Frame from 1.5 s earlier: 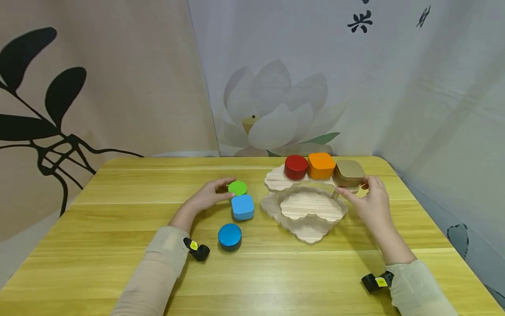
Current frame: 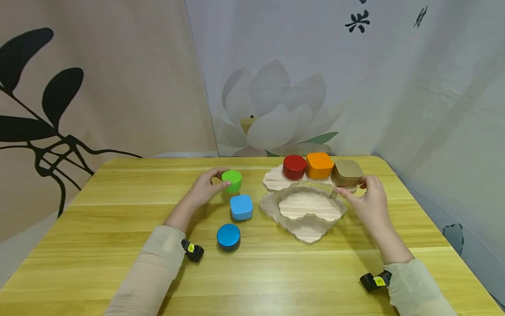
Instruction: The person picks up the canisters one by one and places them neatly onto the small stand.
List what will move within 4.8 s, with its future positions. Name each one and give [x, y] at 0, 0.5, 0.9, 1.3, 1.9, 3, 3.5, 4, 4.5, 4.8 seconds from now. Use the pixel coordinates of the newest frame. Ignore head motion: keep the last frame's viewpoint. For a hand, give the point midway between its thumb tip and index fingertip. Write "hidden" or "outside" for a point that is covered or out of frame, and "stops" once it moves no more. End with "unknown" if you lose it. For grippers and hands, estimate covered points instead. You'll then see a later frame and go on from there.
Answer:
green round canister: [232, 181] [237, 173] [244, 165] [251, 159] [265, 162] [275, 172] stops
left hand: [225, 175] [231, 167] [237, 159] [244, 154] [258, 157] [269, 166] [269, 168] [255, 171] [238, 187] [234, 193]

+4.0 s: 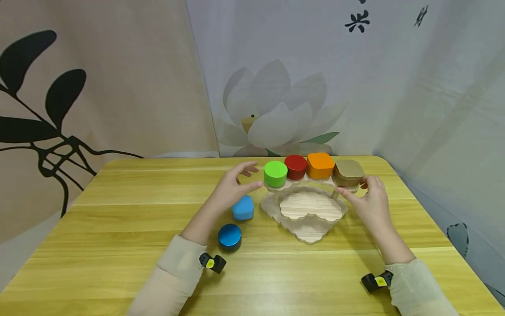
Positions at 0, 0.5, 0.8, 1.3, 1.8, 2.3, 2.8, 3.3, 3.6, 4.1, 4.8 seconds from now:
light blue square canister: [243, 208] [243, 208] [243, 208] [243, 208] [242, 208] [241, 204] [240, 201] [246, 203] [253, 203] [272, 206] [304, 205]
left hand: [256, 171] [239, 187] [235, 193] [234, 200] [237, 204] [236, 201] [235, 199] [241, 201] [248, 202] [268, 205] [300, 204]

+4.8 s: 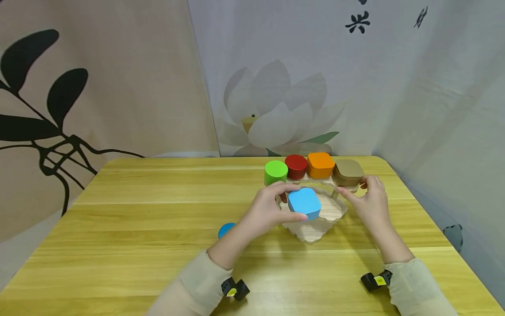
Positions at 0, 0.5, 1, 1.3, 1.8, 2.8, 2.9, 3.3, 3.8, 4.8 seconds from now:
light blue square canister: [305, 205] [320, 199] [325, 201] stops
left hand: [300, 203] [314, 198] [320, 198] [323, 198] [324, 199] [322, 197] [320, 198] [307, 205] [276, 212] [230, 222]

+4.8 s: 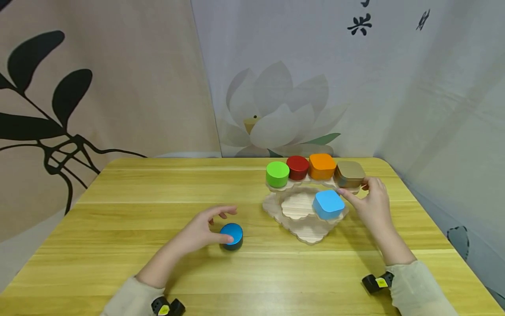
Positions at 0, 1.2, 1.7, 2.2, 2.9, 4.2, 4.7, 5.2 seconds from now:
metallic blue round canister: [231, 236] [232, 236] [232, 234] [239, 231] [263, 221] [295, 207] stops
left hand: [231, 222] [226, 233] [227, 232] [234, 228] [257, 218] [292, 204] stops

